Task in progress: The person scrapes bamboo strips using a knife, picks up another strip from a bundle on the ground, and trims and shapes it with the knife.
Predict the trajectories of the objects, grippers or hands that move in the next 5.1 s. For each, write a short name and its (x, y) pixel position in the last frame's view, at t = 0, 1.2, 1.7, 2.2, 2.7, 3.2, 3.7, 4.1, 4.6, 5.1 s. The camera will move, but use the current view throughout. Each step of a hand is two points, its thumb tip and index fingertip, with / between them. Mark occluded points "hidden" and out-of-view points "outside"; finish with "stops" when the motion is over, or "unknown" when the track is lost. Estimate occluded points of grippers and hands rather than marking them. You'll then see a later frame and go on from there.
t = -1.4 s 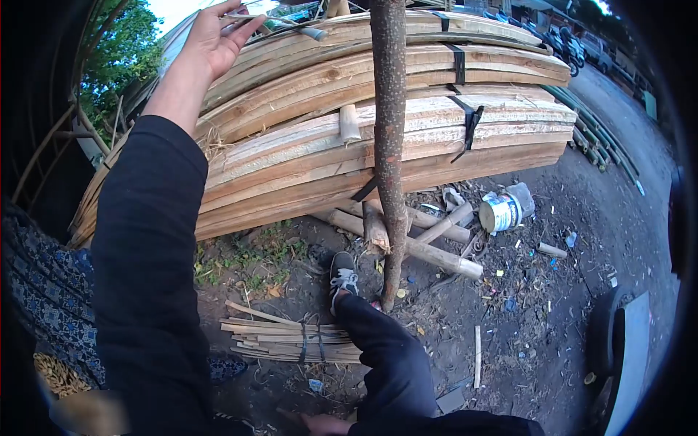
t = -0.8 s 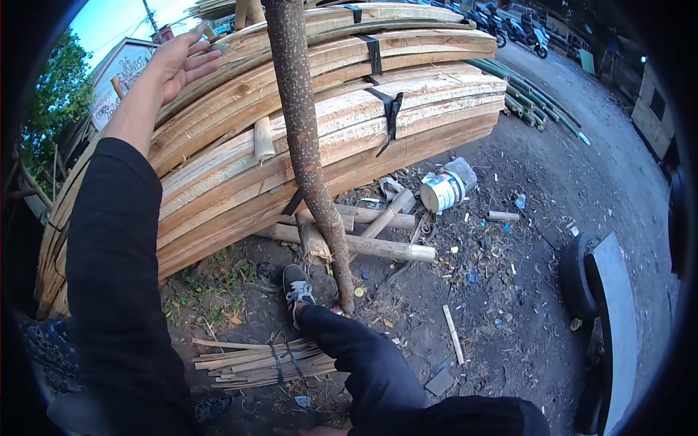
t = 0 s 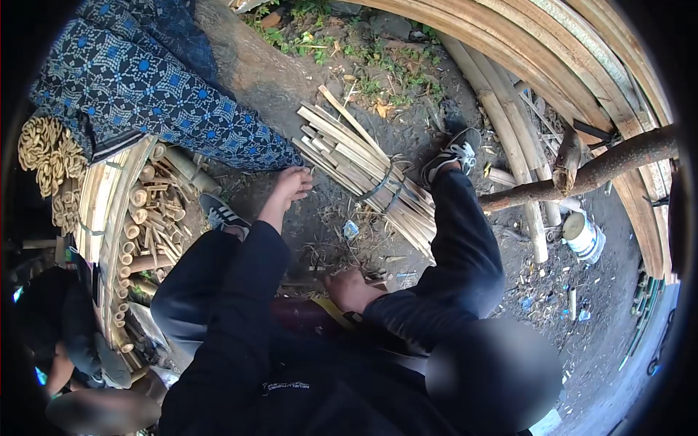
wooden-handled knife: (325, 279) (327, 274) (329, 276) (333, 277) (337, 281) (289, 265) (307, 256) (300, 248) (241, 275) (246, 281)
flat bamboo strip: hidden (339, 178) (350, 125) (180, 110) (196, 246) (196, 240) (206, 249) (217, 256) (231, 264) (219, 264)
left hand: (308, 170)/(308, 169) (306, 150)/(306, 149) (328, 79)/(322, 79) (81, 99)/(85, 93) (172, 238)/(169, 238) (193, 241)/(194, 244) (214, 257)/(211, 253) (215, 259)/(213, 257) (255, 292)/(249, 278) (248, 285)/(237, 272)
right hand: (340, 292)/(335, 283) (341, 292)/(335, 278) (341, 294)/(341, 285) (359, 298)/(335, 276) (347, 303)/(331, 270) (311, 284)/(289, 261) (314, 282)/(316, 248) (313, 282)/(315, 247) (240, 301)/(245, 282) (295, 302)/(312, 285)

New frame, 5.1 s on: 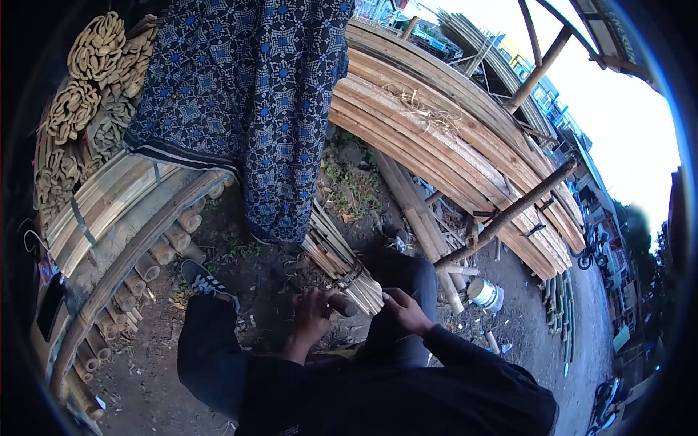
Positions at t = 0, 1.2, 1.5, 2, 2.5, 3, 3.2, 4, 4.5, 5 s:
wooden-handled knife: (336, 302) (325, 300) (323, 299) (320, 304) (334, 306) (324, 303) (328, 306) (379, 278) (349, 293) (350, 286)
flat bamboo strip: (302, 294) (301, 285) (300, 284) (300, 291) (310, 299) (315, 301) (320, 302) (323, 293) (328, 312) (330, 312)
left hand: (329, 310)/(335, 292) (330, 307)/(330, 294) (328, 306)/(326, 293) (320, 309)/(322, 296) (326, 314)/(332, 298) (328, 309)/(328, 295) (329, 312)/(333, 298) (321, 308)/(316, 304) (322, 333)/(324, 327) (341, 342)/(327, 333)
right hand: (388, 297)/(387, 293) (436, 363)/(442, 356) (436, 361)/(443, 353) (468, 370)/(471, 362) (463, 396)/(462, 390) (456, 384)/(453, 379) (446, 306)/(446, 297) (380, 277)/(372, 272) (358, 305)/(352, 286) (355, 297)/(351, 290)

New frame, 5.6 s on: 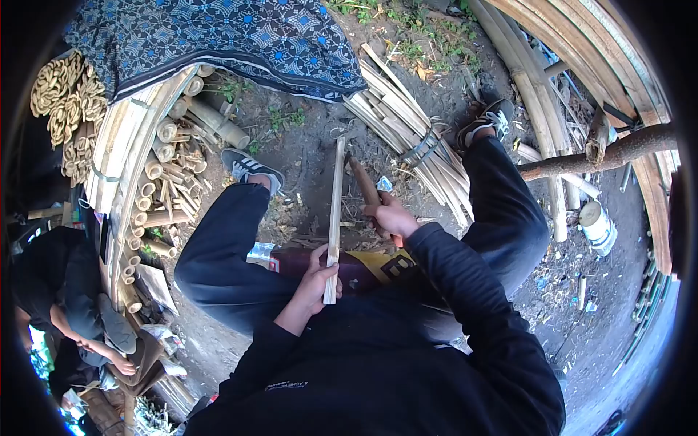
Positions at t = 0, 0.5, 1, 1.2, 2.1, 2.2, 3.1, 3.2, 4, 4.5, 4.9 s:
wooden-handled knife: (365, 185) (362, 175) (362, 186) (358, 190) (364, 188) (363, 188) (353, 186) (353, 188) (354, 188) (361, 204) (295, 249)
flat bamboo strip: (335, 218) (333, 219) (333, 218) (334, 218) (333, 219) (333, 218) (330, 219) (328, 219) (332, 221) (326, 230) (303, 223)
left hand: (338, 266)/(334, 249) (335, 263)/(341, 258) (337, 262)/(343, 259) (339, 263)/(345, 260) (341, 265)/(346, 260) (341, 264)/(347, 260) (341, 263)/(343, 262) (340, 263)/(343, 262) (342, 265)/(347, 262) (335, 253)/(337, 259) (311, 235)/(315, 243)
right hand: (363, 209)/(371, 197) (361, 222)/(376, 206) (366, 223)/(384, 209) (366, 225)/(382, 210) (366, 215)/(384, 209) (365, 216)/(383, 210) (354, 215)/(374, 210) (355, 217)/(374, 212) (357, 217)/(376, 209) (364, 239)/(377, 220) (311, 299)/(305, 254)

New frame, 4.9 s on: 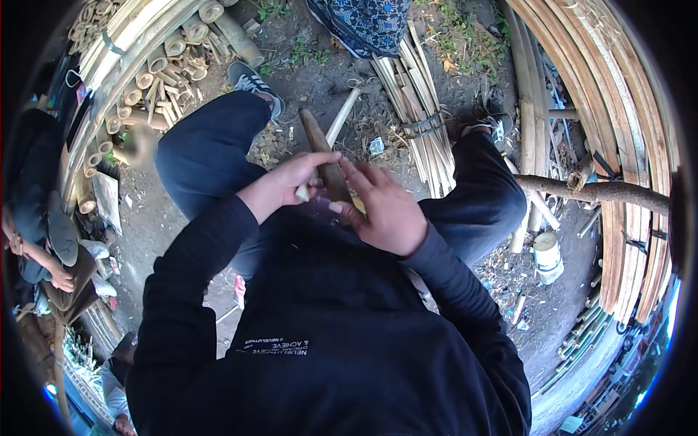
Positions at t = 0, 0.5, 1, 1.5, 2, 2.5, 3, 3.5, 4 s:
wooden-handled knife: (324, 156) (308, 123) (302, 124) (315, 143) (341, 156) (394, 156) (398, 158) (395, 158) (391, 156)
flat bamboo strip: (330, 138) (320, 103) (315, 100) (339, 112) (336, 128) (347, 159) (349, 152) stops
left hand: (334, 152)/(334, 161) (319, 107)/(317, 119) (314, 111)/(310, 120) (321, 131)/(326, 145) (324, 157)/(337, 171) (339, 189)/(335, 189) (340, 192)/(332, 185) (338, 190)/(334, 190) (336, 189)/(333, 191)
right hand: (340, 204)/(348, 156) (340, 249)/(319, 234) (388, 206)/(385, 208) (407, 201)/(411, 192) (346, 191)/(353, 169) (388, 179)/(391, 174) (392, 176)/(393, 177) (391, 174)/(392, 177) (384, 177)/(388, 175)

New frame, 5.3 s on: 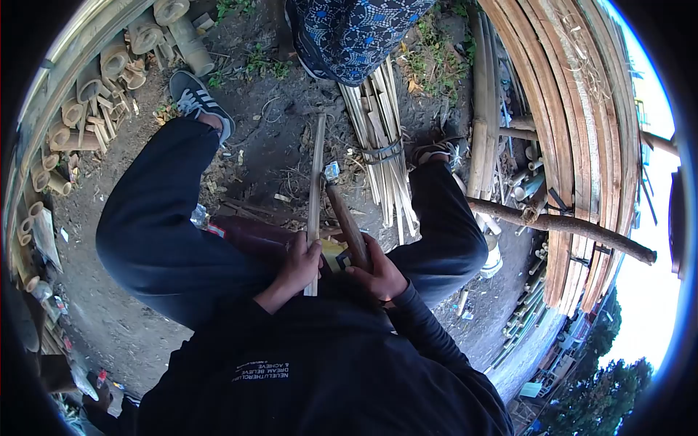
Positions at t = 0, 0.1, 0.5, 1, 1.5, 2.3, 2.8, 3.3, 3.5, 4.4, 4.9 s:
wooden-handled knife: (345, 220) (343, 220) (343, 231) (340, 230) (337, 225) (338, 233) (342, 235) (334, 227) (331, 228) (344, 228) (345, 218)
flat bamboo strip: (315, 202) (314, 202) (315, 203) (315, 198) (315, 195) (322, 202) (323, 200) (321, 199) (318, 203) (329, 202) (331, 204)
left hand: (319, 242)/(314, 245) (319, 241)/(314, 245) (322, 243)/(320, 246) (315, 232)/(321, 247) (314, 233)/(322, 248) (321, 235)/(330, 245) (325, 236)/(333, 247) (321, 235)/(332, 249) (318, 233)/(330, 247) (328, 234)/(335, 249) (330, 234)/(336, 248)
right hand: (348, 270)/(360, 235) (348, 270)/(360, 235) (348, 283)/(361, 240) (356, 289)/(364, 235) (358, 286)/(362, 231) (355, 293)/(362, 238) (361, 294)/(366, 239) (352, 288)/(358, 235) (348, 285)/(351, 234) (361, 289)/(366, 237) (355, 274)/(364, 225)

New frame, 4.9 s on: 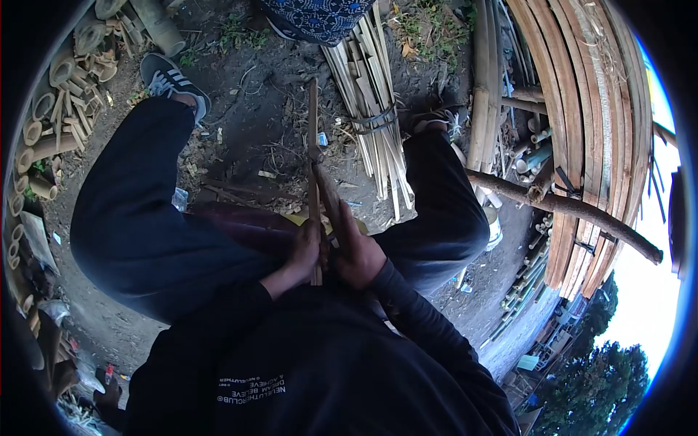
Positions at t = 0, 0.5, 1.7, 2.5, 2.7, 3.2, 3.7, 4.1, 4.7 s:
wooden-handled knife: (328, 199) (318, 192) (321, 193) (315, 174) (312, 156) (309, 145) (306, 112) (328, 114) (317, 101)
right hand: (341, 263)/(350, 207) (329, 250)/(340, 193) (333, 247)/(340, 194) (317, 225)/(332, 174) (315, 213)/(330, 159) (312, 192)/(325, 142) (302, 155)/(316, 111) (314, 160)/(340, 114) (311, 147)/(329, 97)

